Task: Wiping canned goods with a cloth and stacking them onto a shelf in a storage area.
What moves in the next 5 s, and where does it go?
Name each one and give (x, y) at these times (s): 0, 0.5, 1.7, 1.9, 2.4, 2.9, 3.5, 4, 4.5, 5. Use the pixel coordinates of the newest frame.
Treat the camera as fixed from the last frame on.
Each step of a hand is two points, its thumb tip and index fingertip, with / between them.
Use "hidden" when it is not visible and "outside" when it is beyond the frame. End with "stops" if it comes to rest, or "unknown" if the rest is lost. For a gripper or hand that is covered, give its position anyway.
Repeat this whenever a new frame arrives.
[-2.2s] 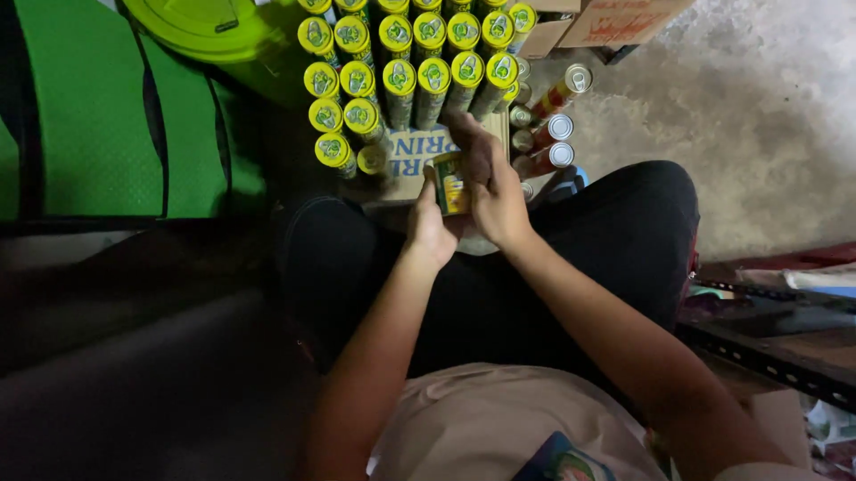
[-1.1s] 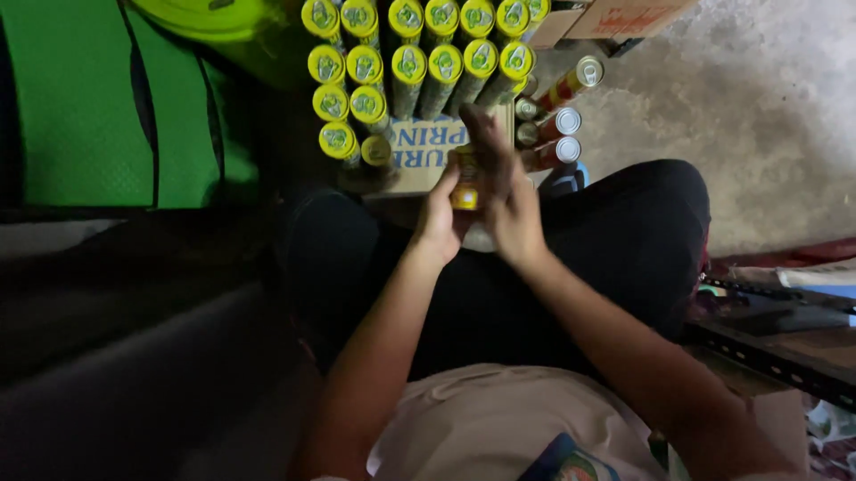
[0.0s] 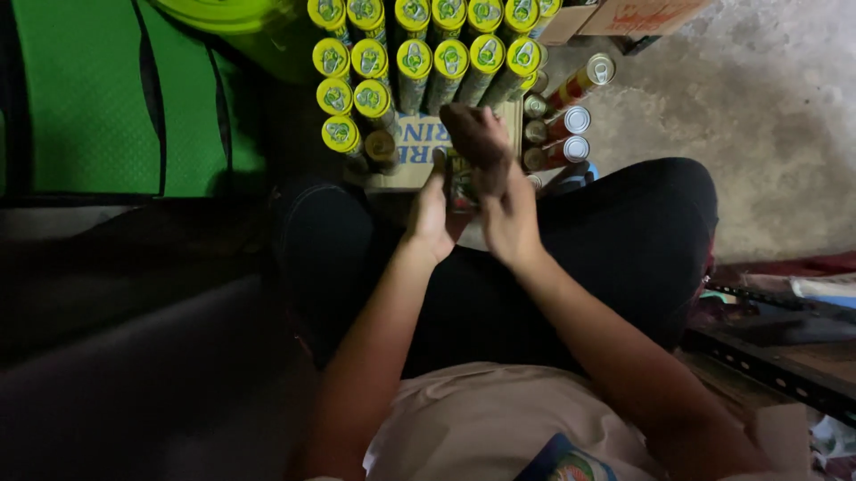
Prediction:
brown cloth: (477, 144) (466, 151) (433, 177) (447, 164) (444, 173) (461, 171) (497, 151) (525, 160) (550, 185) (558, 184)
green and yellow sardine can: (461, 182) (449, 180) (437, 146) (440, 148) (445, 153) (455, 154) (460, 158) (492, 122) (529, 117) (529, 124)
left hand: (436, 158)/(469, 150) (428, 154)/(463, 144) (423, 162)/(449, 144) (427, 160)/(452, 143) (423, 159)/(452, 142) (431, 153)/(462, 139) (435, 137)/(472, 134) (469, 101)/(510, 105) (526, 83)/(529, 85) (538, 105)/(533, 101)
right hand: (483, 183)/(479, 127) (477, 189)/(469, 132) (467, 236)/(429, 204) (476, 207)/(464, 186) (480, 214)/(464, 199) (491, 207)/(469, 181) (532, 194)/(508, 156) (553, 221)/(538, 176) (575, 238)/(558, 193) (575, 226)/(560, 179)

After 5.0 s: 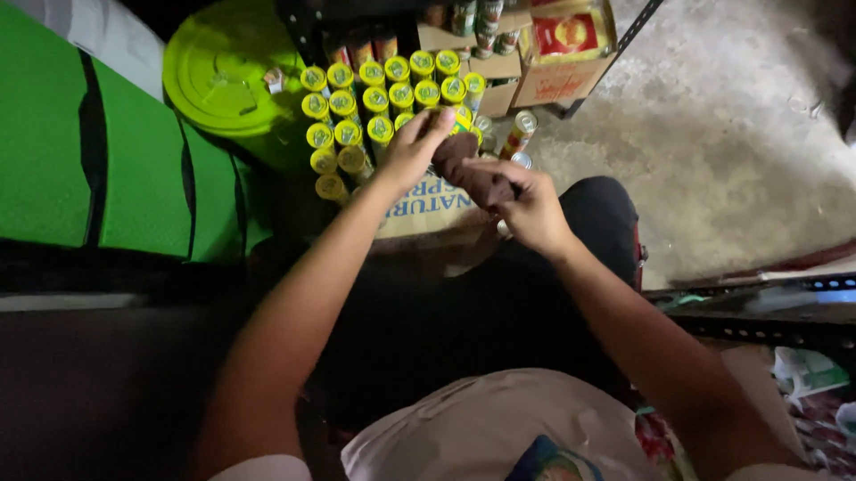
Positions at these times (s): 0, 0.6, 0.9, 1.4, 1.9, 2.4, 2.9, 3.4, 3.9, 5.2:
brown cloth: (472, 171) (486, 133) (458, 142) (468, 107) (478, 91) (410, 71) (386, 114) (374, 149) (371, 163) (408, 148)
green and yellow sardine can: (452, 134) (436, 241) (425, 223) (404, 188) (379, 147) (404, 118) (394, 126) (385, 134) (375, 142) (388, 154)
left hand: (449, 115)/(456, 118) (450, 247)/(450, 247) (447, 292)/(437, 296) (444, 276)/(438, 281) (370, 130)/(393, 130) (386, 84)/(410, 80) (385, 126)/(413, 111) (359, 131)/(399, 124) (343, 128)/(386, 118) (368, 145)/(399, 138)
right hand: (496, 206)/(471, 165) (496, 112)/(473, 108) (474, 129)/(452, 135) (493, 79)/(477, 80) (478, 96)/(482, 80) (430, 122)/(420, 77) (411, 154)/(379, 100) (405, 194)/(359, 146) (406, 204)/(364, 160) (410, 185)/(408, 157)

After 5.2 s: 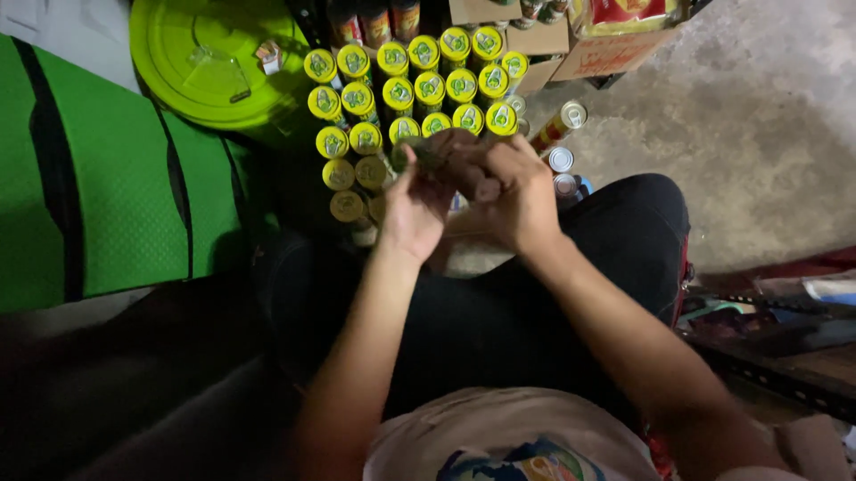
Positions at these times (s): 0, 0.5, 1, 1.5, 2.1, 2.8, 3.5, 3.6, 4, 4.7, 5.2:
brown cloth: (460, 163) (441, 183) (517, 157) (480, 160) (474, 201) (496, 173) (457, 85) stops
green and yellow sardine can: (425, 159) (423, 155) (447, 162) (443, 169) (444, 168) (429, 169) (420, 159) (435, 163) (449, 169) (457, 169) (455, 174)
left hand: (403, 150)/(437, 140) (403, 148)/(445, 143) (464, 191)/(451, 132) (455, 191)/(447, 139) (437, 192)/(446, 136) (438, 195)/(429, 145) (441, 193)/(397, 143) (439, 197)/(412, 157) (452, 197)/(416, 145) (448, 199)/(428, 147) (439, 204)/(423, 151)
right hand: (460, 203)/(460, 173) (457, 204)/(451, 182) (518, 169)/(507, 137) (492, 184)/(479, 163) (485, 212)/(482, 190) (495, 167)/(488, 153) (489, 162)/(489, 140) (479, 172)/(472, 152) (480, 176)/(471, 165) (481, 178)/(472, 165) (477, 187)/(475, 171)

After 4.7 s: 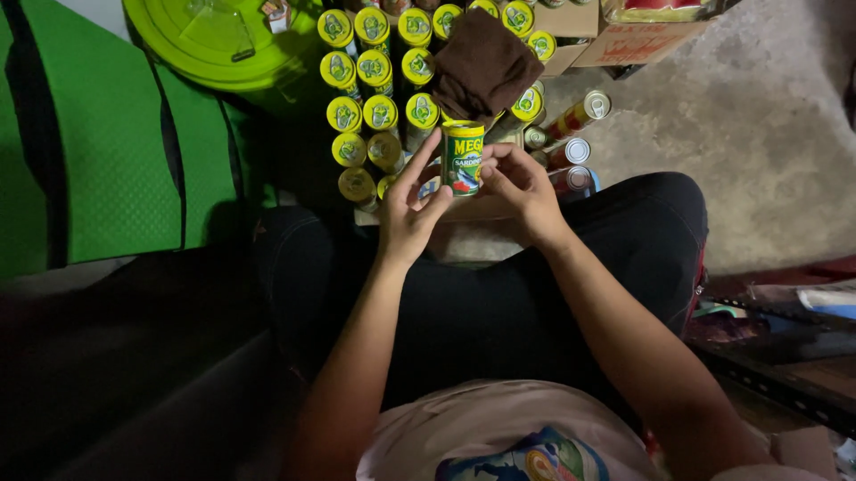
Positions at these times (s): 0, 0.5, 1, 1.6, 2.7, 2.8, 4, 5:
green and yellow sardine can: (463, 159) (460, 164) (452, 157) outside hidden hidden outside outside
left hand: (452, 189)/(436, 133) (442, 193)/(430, 137) (433, 188)/(434, 133) outside outside outside outside outside
right hand: (486, 170)/(478, 156) (482, 179)/(481, 162) (478, 182)/(478, 162) outside outside outside outside outside

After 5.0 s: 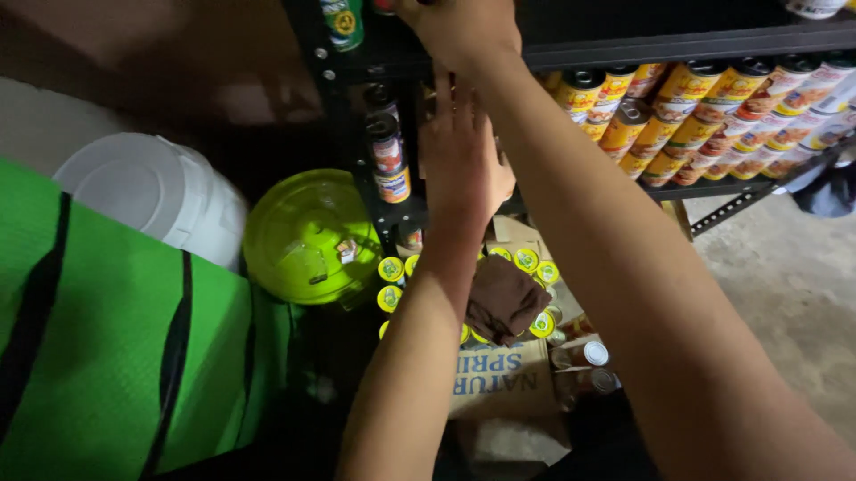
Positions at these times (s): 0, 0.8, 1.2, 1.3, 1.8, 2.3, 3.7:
brown cloth: (506, 299) (506, 299) (496, 314) (497, 317) (540, 342) (545, 380) (483, 419)
green and yellow sardine can: (420, 430) (420, 430) (420, 430) (420, 430) (439, 415) (488, 432) hidden
left hand: (498, 149)/(477, 86) (498, 196)/(494, 162) (471, 445)/(475, 427) (456, 450)/(458, 441) (458, 414)/(451, 407) (491, 444)/(473, 412) (471, 394)/(494, 380)
right hand: (390, 3)/(426, 5) (536, 292)/(547, 265) (512, 318)/(538, 297) (513, 323)/(534, 304) (565, 349)/(554, 338) (563, 384)/(551, 380) outside/(471, 438)

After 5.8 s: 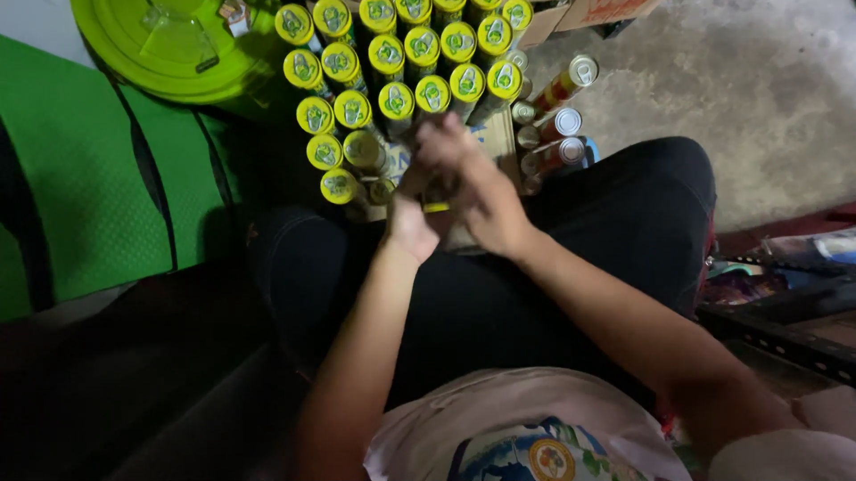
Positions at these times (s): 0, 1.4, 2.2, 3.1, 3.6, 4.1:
brown cloth: (435, 150) (431, 178) (443, 175) (476, 151) (484, 160) (574, 118)
green and yellow sardine can: (436, 191) hidden hidden (424, 152) (419, 156) (436, 158)
left hand: (422, 169)/(442, 151) (416, 156)/(444, 142) (386, 141)/(418, 130) (410, 147)/(430, 134) (407, 155)/(429, 136) (401, 149)/(445, 139)
right hand: (454, 207)/(421, 164) (445, 215)/(409, 177) (460, 200)/(450, 167) (463, 180)/(474, 142) (464, 175)/(471, 151) (600, 100)/(574, 81)

